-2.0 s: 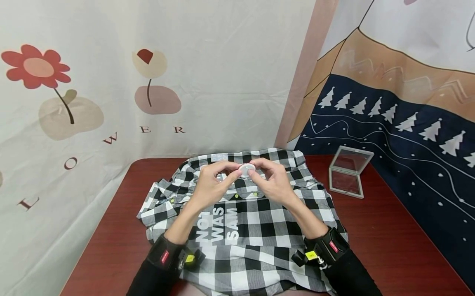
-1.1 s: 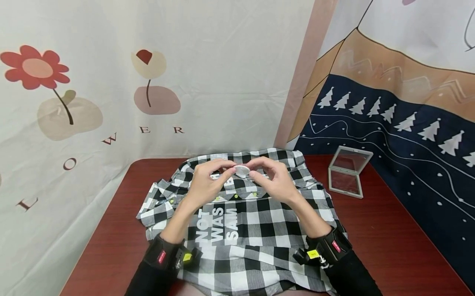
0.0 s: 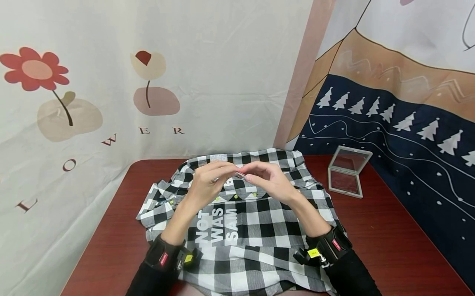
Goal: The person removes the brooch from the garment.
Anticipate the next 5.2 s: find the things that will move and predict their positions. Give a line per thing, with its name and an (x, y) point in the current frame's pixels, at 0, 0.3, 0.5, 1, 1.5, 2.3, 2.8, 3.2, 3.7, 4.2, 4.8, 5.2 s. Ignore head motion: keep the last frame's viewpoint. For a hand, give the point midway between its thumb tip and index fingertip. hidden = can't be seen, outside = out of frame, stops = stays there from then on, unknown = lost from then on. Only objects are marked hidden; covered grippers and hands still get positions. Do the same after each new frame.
round red and white brooch: (240, 174) (240, 175) (241, 174) (241, 172) (246, 169) (262, 177) (276, 180) (287, 180) (302, 178) (317, 177) (336, 177) (345, 178)
left hand: (238, 173) (239, 173) (239, 173) (241, 174) (239, 170) (245, 183) (254, 183) (266, 186) (278, 186) (293, 186) (313, 191) unknown
right hand: (244, 175) (243, 176) (244, 175) (245, 173) (246, 172) (262, 181) (276, 182) (288, 183) (302, 179) (318, 178) (338, 178) (346, 179)

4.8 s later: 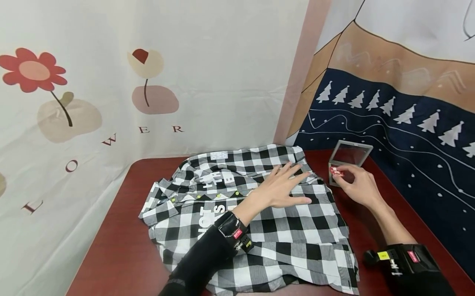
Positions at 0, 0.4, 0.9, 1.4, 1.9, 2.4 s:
round red and white brooch: (336, 172) (345, 173) stops

